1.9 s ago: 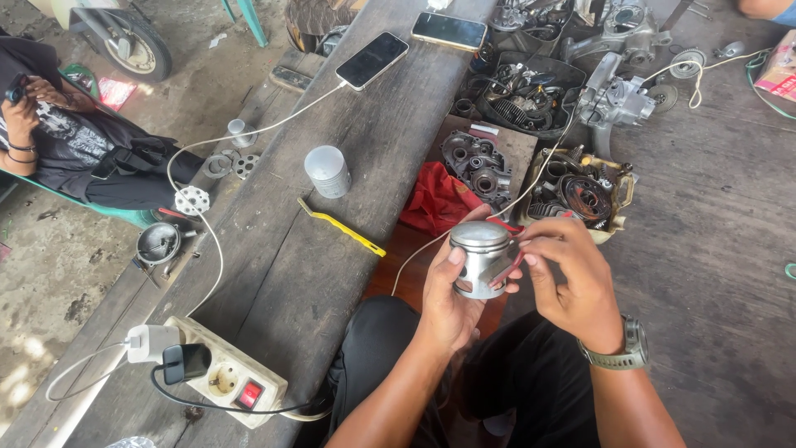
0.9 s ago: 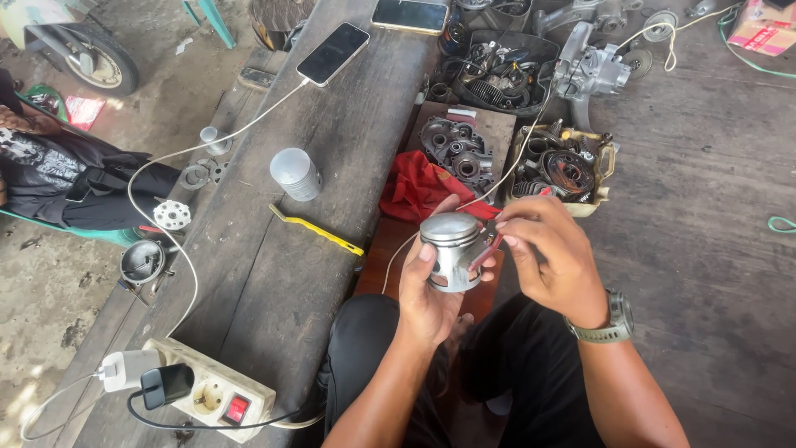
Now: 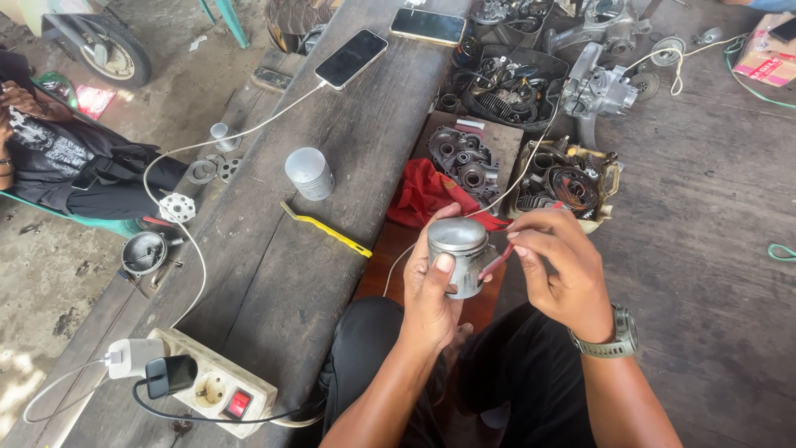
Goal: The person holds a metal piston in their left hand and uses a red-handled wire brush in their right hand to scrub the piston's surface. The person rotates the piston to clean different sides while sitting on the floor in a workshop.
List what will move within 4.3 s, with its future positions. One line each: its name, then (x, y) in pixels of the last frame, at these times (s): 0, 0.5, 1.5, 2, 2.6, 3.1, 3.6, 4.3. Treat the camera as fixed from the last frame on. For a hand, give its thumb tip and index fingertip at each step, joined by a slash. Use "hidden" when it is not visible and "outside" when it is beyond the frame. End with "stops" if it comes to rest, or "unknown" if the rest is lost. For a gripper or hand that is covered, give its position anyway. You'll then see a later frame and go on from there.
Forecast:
red-handled wire brush: (505, 253) (514, 239) (512, 240) (509, 247) (513, 244) (514, 242) (509, 255) (509, 256)
right hand: (522, 241)/(508, 242) (532, 229)/(517, 229) (531, 229)/(516, 228) (525, 235)/(509, 235) (528, 234)/(514, 231) (530, 231)/(514, 226) (525, 240)/(508, 236) (525, 242)/(508, 239)

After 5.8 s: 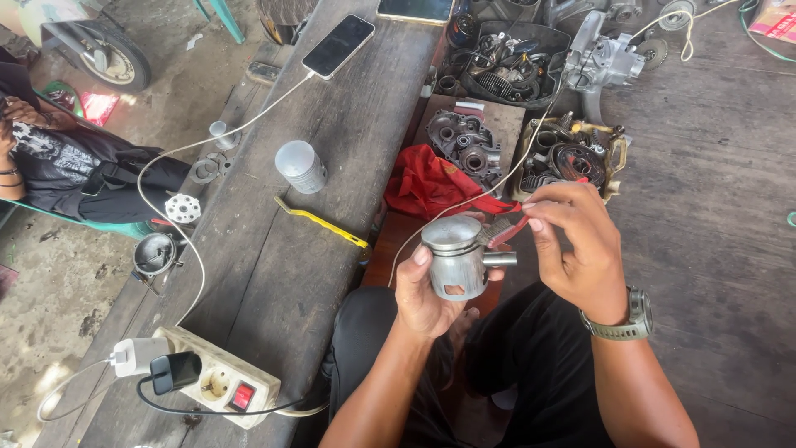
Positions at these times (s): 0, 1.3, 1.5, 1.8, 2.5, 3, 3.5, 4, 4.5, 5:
shiny metal piston with ported skirt: (454, 258) (445, 254) (445, 255) (448, 256) (451, 250) (447, 241) (460, 241) (453, 254) (449, 254) (446, 252)
red-handled wire brush: (512, 229) (501, 230) (499, 233) (494, 239) (508, 228) (505, 228) (508, 222) (508, 230) stops
left hand: (426, 258)/(480, 217) (422, 249)/(453, 196) (422, 251)/(449, 197) (428, 255)/(453, 202) (472, 267)/(447, 195) (484, 254)/(436, 200) (430, 241)/(450, 188) (419, 242)/(455, 201) (419, 249)/(445, 202) (424, 254)/(438, 203)
right hand: (538, 211)/(522, 209) (526, 214)/(505, 213) (523, 218)/(505, 217) (519, 223)/(498, 223) (530, 214)/(510, 210) (529, 212)/(511, 212) (533, 209)/(513, 205) (525, 216)/(506, 212) stops

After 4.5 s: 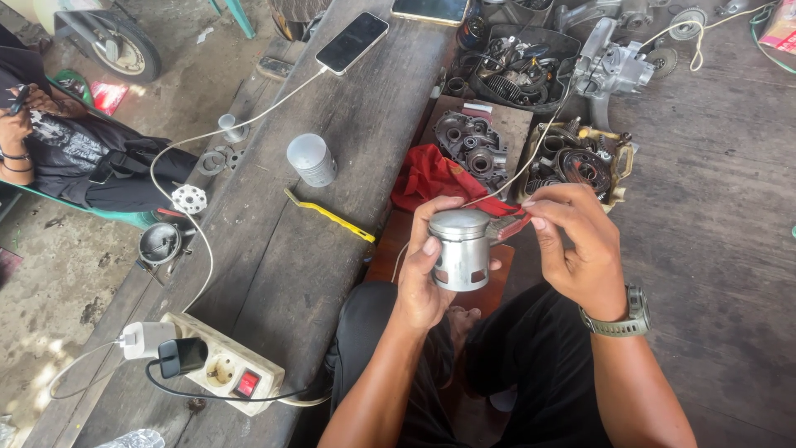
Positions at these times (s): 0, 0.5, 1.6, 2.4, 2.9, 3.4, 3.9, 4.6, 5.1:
red-handled wire brush: (519, 224) (519, 230) (503, 240) (508, 226) (499, 242) (509, 230) (504, 237) (510, 230) (509, 233)
left hand: (431, 243)/(457, 198) (436, 248)/(451, 198) (449, 251)/(453, 199) (446, 252)/(442, 197) (451, 253)/(445, 201) (445, 253)/(442, 202) (451, 253)/(450, 202) (426, 247)/(445, 192) (424, 244)/(441, 192)
right hand: (540, 212)/(520, 208) (541, 215)/(521, 211) (525, 223)/(507, 221) (531, 213)/(513, 213) (517, 227)/(502, 225) (528, 217)/(511, 215) (525, 221)/(507, 220) (534, 216)/(514, 212) (530, 217)/(512, 215)

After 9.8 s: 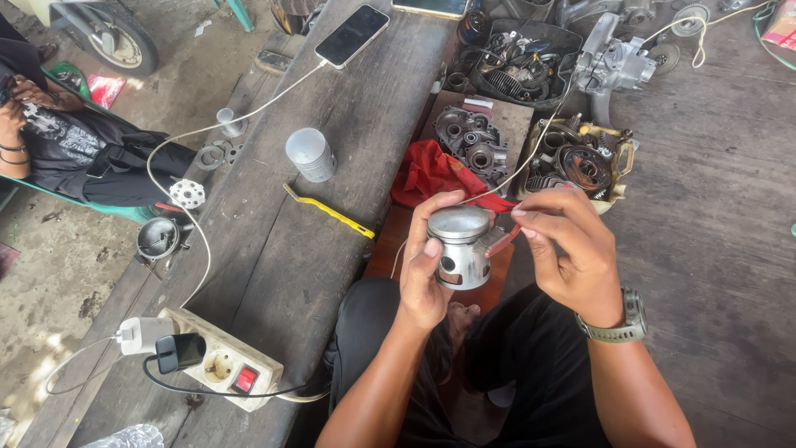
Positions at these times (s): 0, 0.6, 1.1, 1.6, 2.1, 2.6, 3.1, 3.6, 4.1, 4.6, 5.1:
red-handled wire brush: (507, 238) (509, 235) (515, 225) (506, 239) (519, 224) (506, 242) (518, 224) (506, 243) (517, 225) (509, 243) (514, 232)
right hand: (528, 221)/(512, 219) (533, 219)/(513, 216) (536, 209)/(519, 205) (528, 221)/(509, 220) (541, 208)/(523, 206) (527, 224)/(509, 221) (542, 207)/(524, 204) (527, 223)/(508, 221) (540, 208)/(522, 205) (530, 223)/(511, 221) (537, 212)/(518, 210)

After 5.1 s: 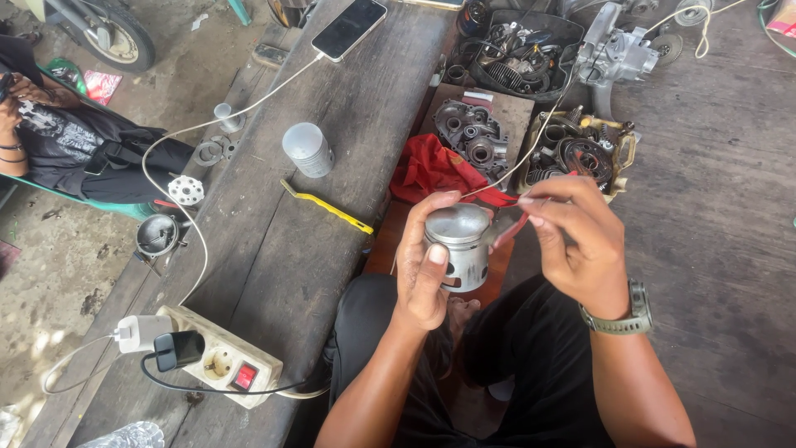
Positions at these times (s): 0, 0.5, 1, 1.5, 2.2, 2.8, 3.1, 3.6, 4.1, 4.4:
left hand: (442, 253)/(454, 193) (439, 251)/(451, 193) (445, 252)/(457, 192) (433, 256)/(448, 197) (431, 251)/(447, 194) (430, 251)/(445, 193) (431, 249)/(447, 188) (428, 245)/(444, 184) stops

